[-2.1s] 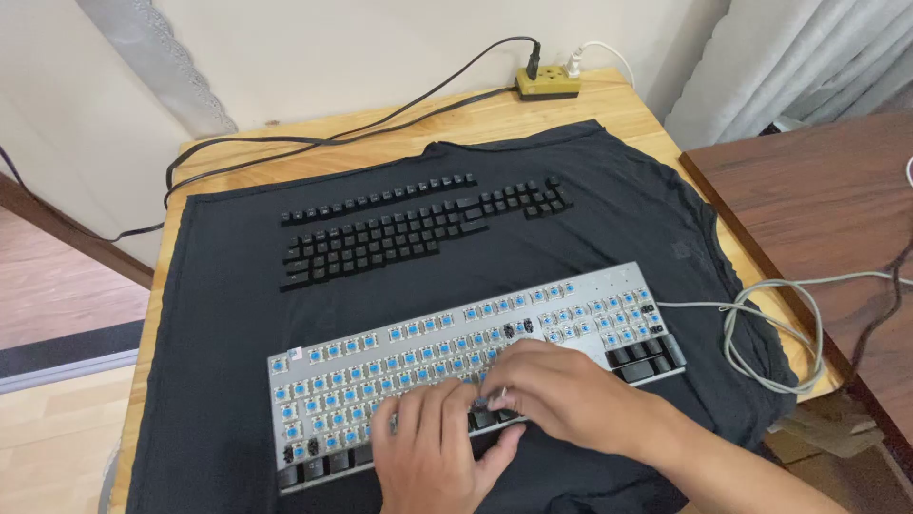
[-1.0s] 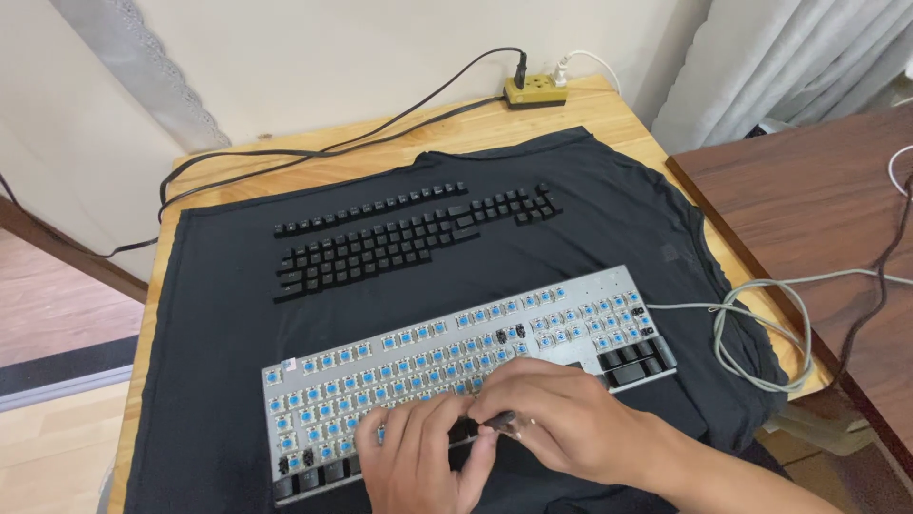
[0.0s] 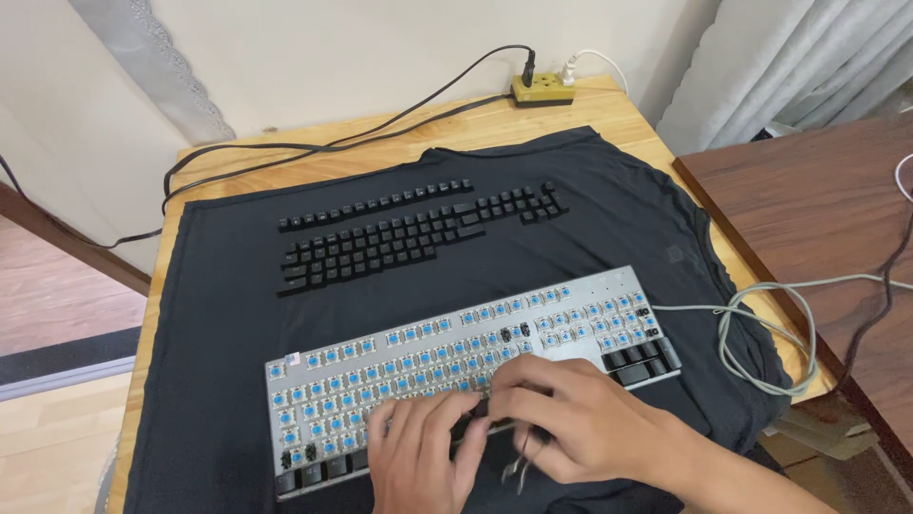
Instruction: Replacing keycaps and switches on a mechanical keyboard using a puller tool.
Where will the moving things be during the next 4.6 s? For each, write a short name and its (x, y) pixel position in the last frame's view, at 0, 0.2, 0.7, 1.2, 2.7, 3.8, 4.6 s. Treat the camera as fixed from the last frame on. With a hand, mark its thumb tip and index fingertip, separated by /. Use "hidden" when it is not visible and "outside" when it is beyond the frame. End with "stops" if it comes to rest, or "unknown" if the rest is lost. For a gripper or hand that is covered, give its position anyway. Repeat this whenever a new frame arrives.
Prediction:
wire keycap puller: (525, 451) (518, 452) (507, 445) (516, 368) (531, 340) (539, 374) (538, 370)
small black keycap: (479, 408) (477, 411) (470, 410) (471, 351) (442, 249) stops
left hand: (487, 418)/(471, 396) (475, 414)/(469, 393) (465, 411)/(465, 389) (479, 409)/(455, 374) (518, 421)/(513, 382) (521, 417)/(499, 378) (535, 396)/(503, 374)
right hand: (521, 415)/(491, 413) (489, 423)/(479, 403) (481, 419)/(470, 401) (496, 365)/(469, 345) (506, 351)/(501, 334) (531, 398)/(551, 375) (533, 380)/(559, 383)

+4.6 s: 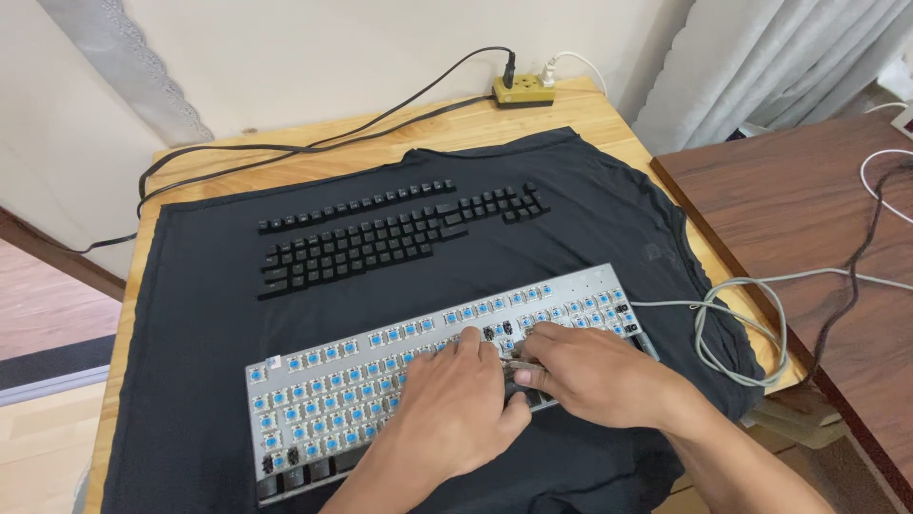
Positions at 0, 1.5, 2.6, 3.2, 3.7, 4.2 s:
wire keycap puller: (522, 366) (511, 262) (548, 236) (597, 335) (592, 346) (588, 351)
long black shift keycap: (511, 380) (486, 264) (461, 241) stops
left hand: (519, 391)/(488, 371) (519, 413)/(487, 363) (515, 417)/(507, 369) (558, 408)/(553, 331) stops
right hand: (517, 375)/(543, 379) (505, 273)/(500, 259) (556, 256)/(531, 232) (578, 355)/(572, 347) (574, 359)/(582, 357) (574, 362)/(567, 366)

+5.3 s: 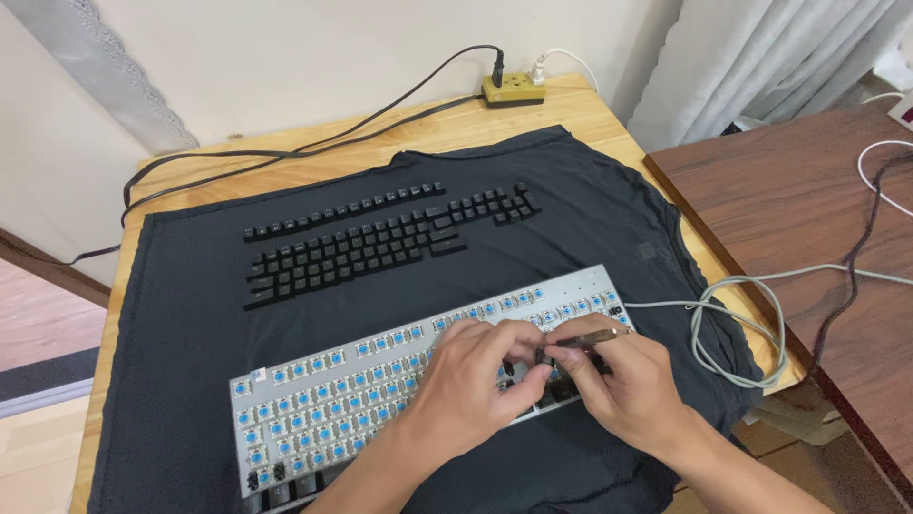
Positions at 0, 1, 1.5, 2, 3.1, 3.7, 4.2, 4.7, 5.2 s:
wire keycap puller: (579, 340) (591, 360) (525, 239) (482, 232) (635, 321) (633, 325) (612, 342) (608, 342) (658, 332)
small black keycap: (542, 354) (529, 333) (505, 242) (480, 236) stops
left hand: (545, 372)/(543, 345) (519, 343)/(523, 322) (520, 351)/(514, 320) (520, 355)/(512, 322) (563, 403)/(576, 346) (567, 407)/(569, 353) stops
right hand: (560, 349)/(553, 343) (543, 345)/(536, 327) (513, 247)/(504, 233) (487, 240)/(481, 230) (616, 343)/(615, 325) (615, 342)/(615, 331) (596, 355)/(595, 346) (596, 350)/(589, 350) (638, 339)/(673, 362)

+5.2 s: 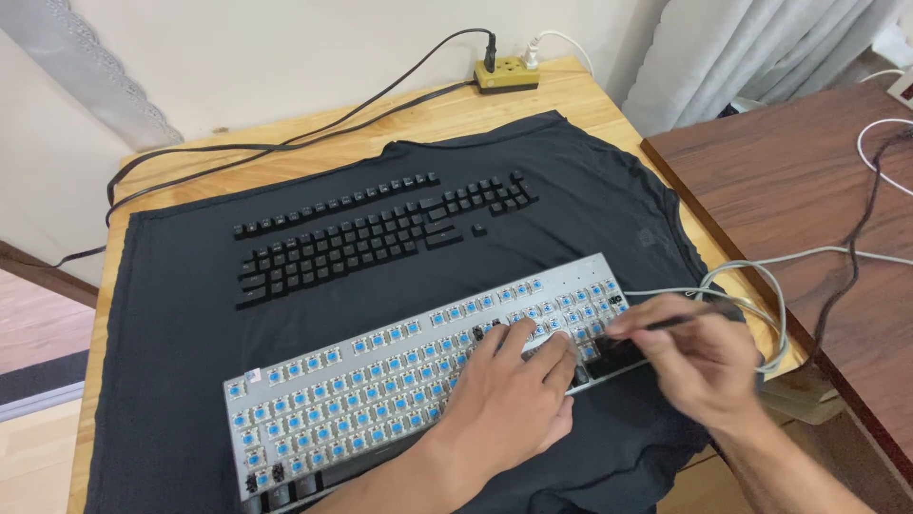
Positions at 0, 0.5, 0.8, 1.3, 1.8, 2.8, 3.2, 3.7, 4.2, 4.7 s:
wire keycap puller: (659, 324) (611, 373) (630, 355) (614, 361) (619, 379) (508, 208) (546, 213) (648, 307) (656, 307) (637, 325)
small black keycap: (605, 344) (558, 370) (573, 354) (563, 352) (561, 345) (501, 219) stops
left hand: (570, 399)/(571, 347) (576, 371)/(564, 358) (578, 370)/(573, 344) (565, 370)/(570, 338) (557, 359)/(559, 331) (571, 376)/(576, 354) (576, 378)/(586, 349) (601, 382)/(604, 335) (603, 373)/(604, 353) (597, 368)/(592, 353)
right hand: (638, 332)/(674, 354) (583, 371)/(582, 357) (596, 354)/(591, 348) (583, 353)/(579, 339) (572, 367)/(568, 336) (506, 226)/(502, 214) (533, 240)/(534, 211) (632, 323)/(627, 314) (638, 321)/(630, 309) (623, 341)/(615, 329)

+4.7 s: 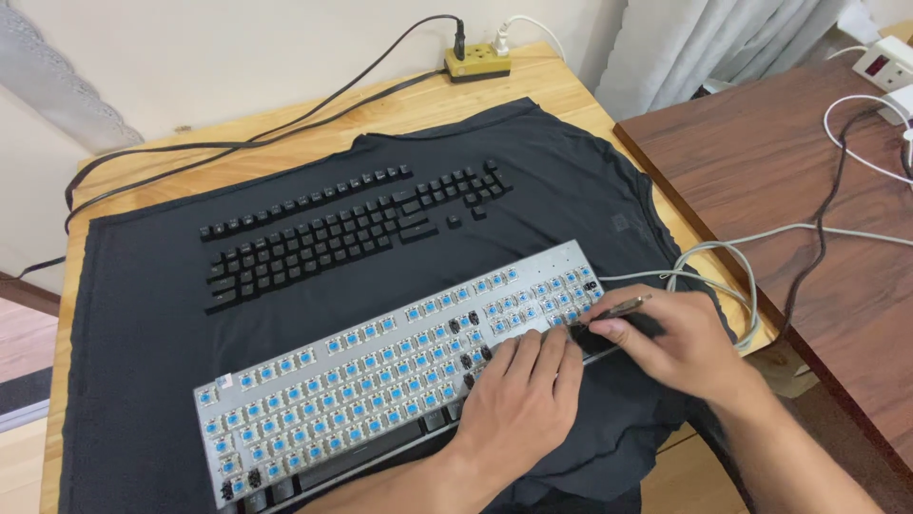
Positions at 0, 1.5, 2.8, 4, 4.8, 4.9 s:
wire keycap puller: (613, 311) (633, 327) (614, 336) (618, 335) (535, 198) (517, 198)
small black keycap: (583, 331) (578, 332) (565, 331) (571, 318) (518, 206) (504, 206)
left hand: (573, 357)/(569, 343) (601, 370)/(565, 324) (564, 348)/(568, 317) (555, 335)/(557, 297) (570, 368)/(570, 336) (569, 367)/(570, 337)
right hand: (600, 328)/(592, 317) (602, 335)/(604, 333) (588, 330)/(584, 323) (583, 328)/(577, 307) (523, 210)/(514, 195) (510, 210)/(501, 194)

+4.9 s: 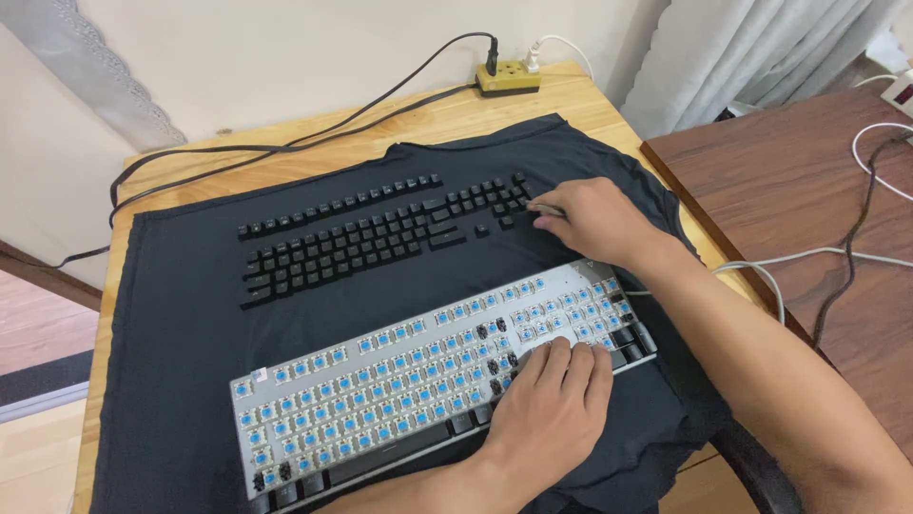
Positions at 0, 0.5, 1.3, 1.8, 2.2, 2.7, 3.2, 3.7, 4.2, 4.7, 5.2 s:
wire keycap puller: (545, 210) (530, 214) (658, 284) (668, 301) (669, 303) (665, 320) (664, 328) (649, 323) (716, 325) (678, 325) (677, 323)
small black keycap: (622, 337) (622, 337) (622, 337) (622, 337) (622, 337) (622, 337) (622, 337) (622, 337) (644, 327) (621, 330) (617, 330)
left hand: (597, 378)/(598, 348) (598, 379)/(599, 347) (624, 365)/(626, 325) (626, 365)/(627, 340) (622, 357)/(621, 344) (621, 355)/(614, 331) (621, 366)/(607, 326) (621, 369)/(608, 330) (607, 362)/(603, 334) (633, 340)/(621, 318) (622, 344)/(621, 320)
right hand: (537, 222)/(528, 206) (525, 224)/(524, 218) (647, 301)/(630, 292) (658, 314)/(644, 313) (660, 317)/(648, 311) (645, 337)/(629, 326) (631, 341)/(618, 332) (629, 326)/(622, 324) (680, 326)/(670, 320) (643, 333)/(641, 322) (639, 325)/(634, 319)

